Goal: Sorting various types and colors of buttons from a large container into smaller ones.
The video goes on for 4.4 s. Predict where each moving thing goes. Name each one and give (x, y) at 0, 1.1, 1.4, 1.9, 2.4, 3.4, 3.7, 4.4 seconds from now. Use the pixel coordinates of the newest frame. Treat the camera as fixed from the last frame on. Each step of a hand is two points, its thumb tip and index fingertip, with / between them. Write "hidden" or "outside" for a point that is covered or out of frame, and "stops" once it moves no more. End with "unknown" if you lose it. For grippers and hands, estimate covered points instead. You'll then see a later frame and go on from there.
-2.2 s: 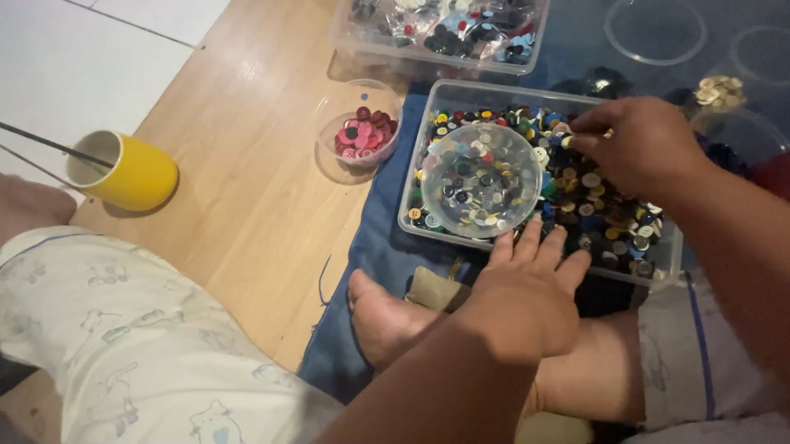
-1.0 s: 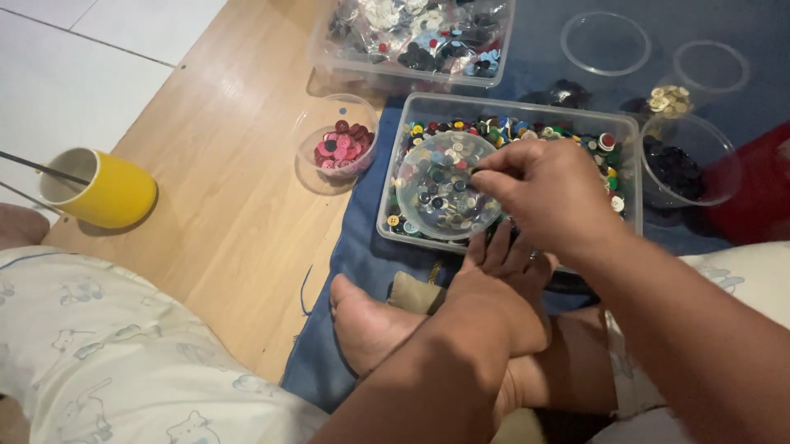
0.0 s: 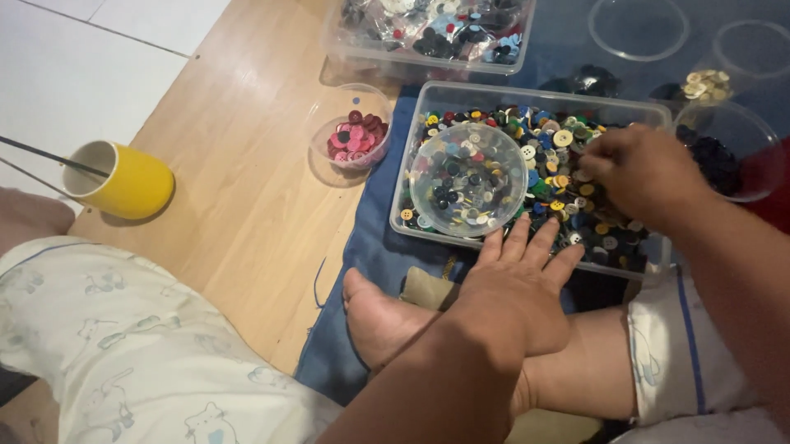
right hand: (586, 166)/(589, 160) (627, 169)/(629, 155) (612, 168)/(622, 165) (668, 76)/(665, 72) (578, 194)/(559, 170) (598, 208)/(589, 162) (589, 188)/(577, 152) (650, 187)/(653, 199)

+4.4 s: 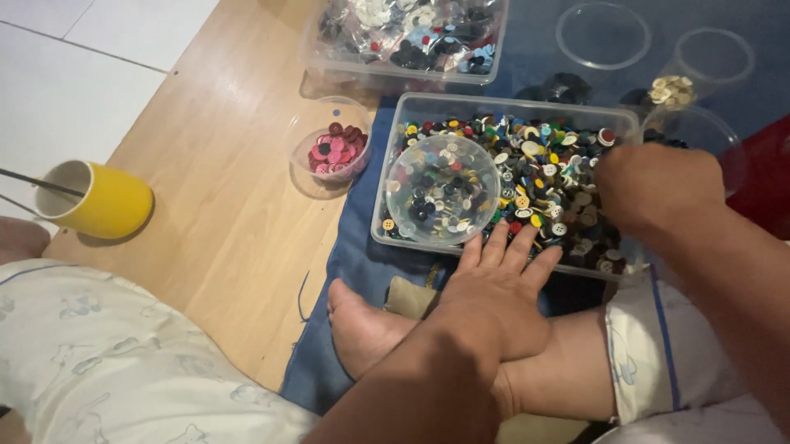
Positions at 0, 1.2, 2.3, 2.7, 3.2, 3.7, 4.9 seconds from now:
right hand: (627, 189)/(631, 201) (706, 167)/(694, 140) (595, 179)/(574, 156) (552, 247)/(533, 194) (576, 239)/(566, 189) (592, 208)/(578, 195) (591, 175)/(576, 144)

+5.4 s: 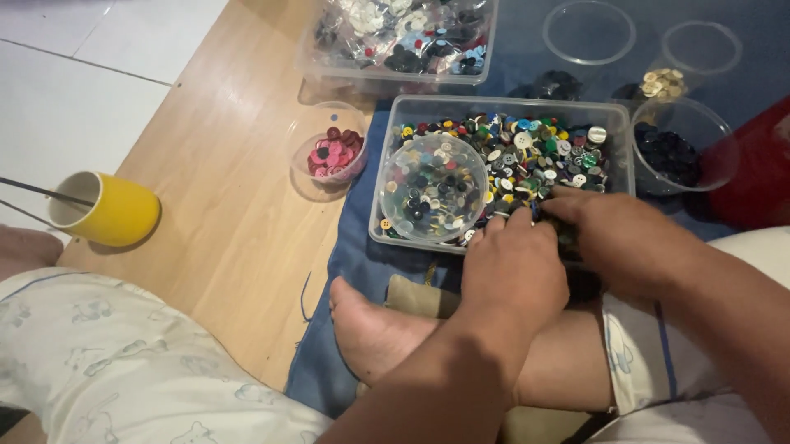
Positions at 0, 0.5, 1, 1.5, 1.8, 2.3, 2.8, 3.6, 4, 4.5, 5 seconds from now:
small dark green button: hidden hidden hidden hidden hidden (581, 188) (566, 211) hidden hidden hidden hidden
small black button: hidden hidden hidden hidden hidden hidden hidden hidden hidden (504, 154) (568, 151)
left hand: (543, 269)/(543, 250) (524, 251)/(529, 252) (518, 237)/(523, 234) (526, 225)/(523, 230) (519, 230)/(520, 231) (542, 206)/(550, 210) (550, 222)/(554, 212) (428, 189)/(429, 175) (448, 194)/(448, 186) (448, 197)/(450, 202) (540, 177)/(531, 161)
right hand: (589, 232)/(575, 213) (599, 205)/(591, 195) (575, 230)/(565, 216) (620, 177)/(613, 176) (603, 204)/(600, 197) (594, 197)/(589, 197) (580, 217)/(570, 229) (506, 184)/(481, 161) (505, 143)/(496, 131) (525, 158)/(521, 150) (579, 153)/(562, 146)

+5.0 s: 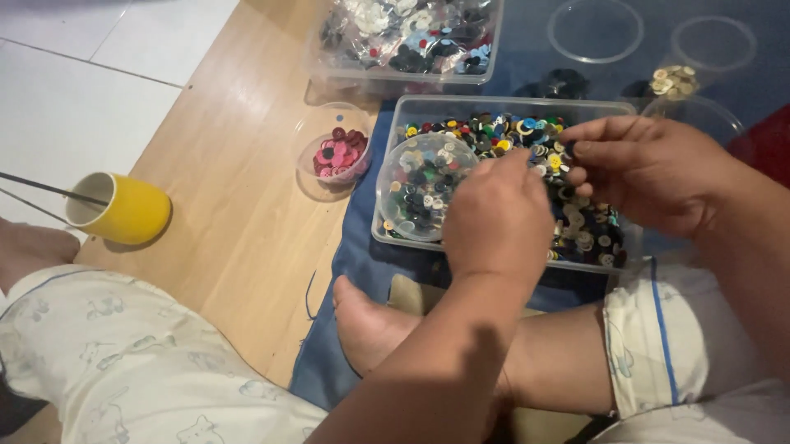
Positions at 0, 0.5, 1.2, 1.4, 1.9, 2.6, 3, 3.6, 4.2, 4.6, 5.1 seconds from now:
small black button: (569, 148) (562, 166) hidden hidden hidden hidden hidden hidden hidden hidden hidden
small black button: hidden hidden hidden hidden hidden hidden hidden hidden (573, 157) (593, 145) hidden
left hand: (537, 175)/(529, 159) (545, 182)/(549, 195) (552, 221)/(540, 215) (540, 261)/(536, 254) (528, 286)/(534, 246) (525, 291)/(532, 240) (524, 297)/(531, 246) (529, 293)/(530, 242) stops
right hand: (580, 149)/(563, 143) (576, 164)/(570, 162) (674, 148)/(664, 126) (569, 223)/(549, 191) (603, 174)/(595, 144) (576, 197)/(570, 189) (685, 121)/(685, 109) (606, 152)/(596, 145) (585, 156)/(591, 167) (603, 134)/(599, 153) (593, 175)/(592, 174)

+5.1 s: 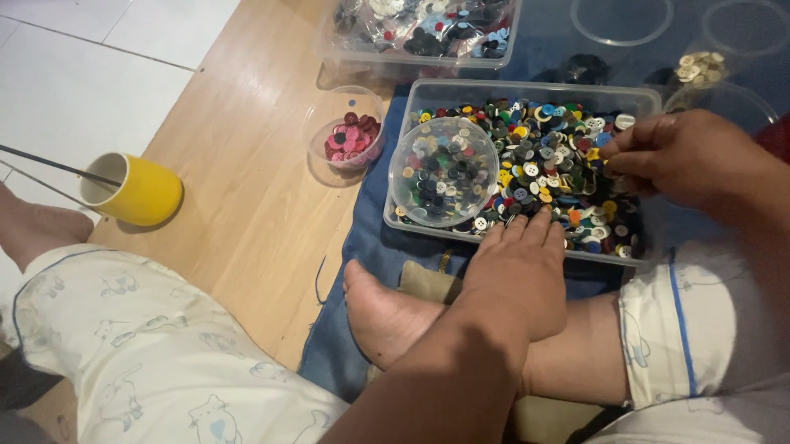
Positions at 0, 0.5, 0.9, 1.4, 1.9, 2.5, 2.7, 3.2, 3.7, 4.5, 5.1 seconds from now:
dark navy button: hidden hidden hidden hidden hidden (608, 136) (602, 140) (608, 145) (589, 152) hidden hidden
left hand: (545, 284)/(550, 226) (547, 284)/(548, 227) (547, 285)/(549, 226) (548, 283)/(550, 227) (547, 284)/(548, 226) (576, 202)/(574, 211) (587, 160)/(581, 170) (584, 162)/(588, 169) (589, 161)/(590, 181) (581, 168)/(582, 173) (413, 160)/(418, 162)
right hand: (616, 160)/(615, 159) (621, 143)/(622, 134) (590, 163)/(592, 155) (700, 107)/(705, 116) (625, 150)/(627, 133) (616, 144)/(607, 143) (616, 151)/(599, 150) (628, 130)/(593, 131) (611, 151)/(587, 151) (599, 167)/(580, 159) (655, 153)/(639, 139)

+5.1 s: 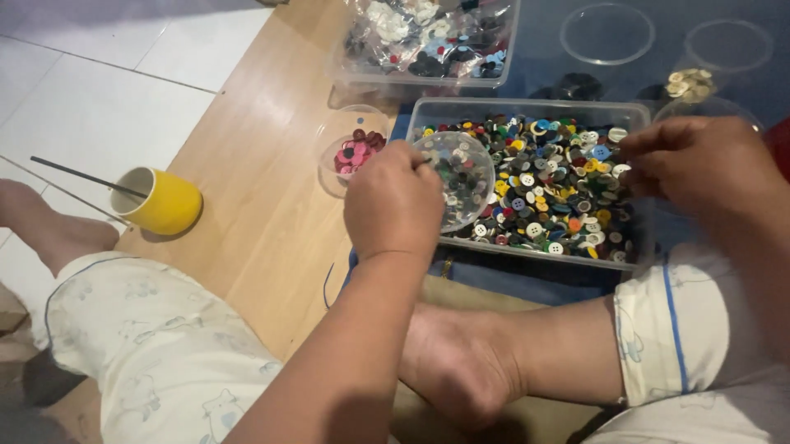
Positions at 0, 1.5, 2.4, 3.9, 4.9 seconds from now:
left hand: (412, 172)/(417, 174) (519, 178)/(519, 175) (459, 182)/(460, 176) (464, 160)/(472, 156) (477, 211)/(470, 208)
right hand: (642, 164)/(627, 152) (551, 176)/(533, 171) (554, 176)/(542, 163) (597, 154)/(588, 136) (537, 178)/(530, 168)

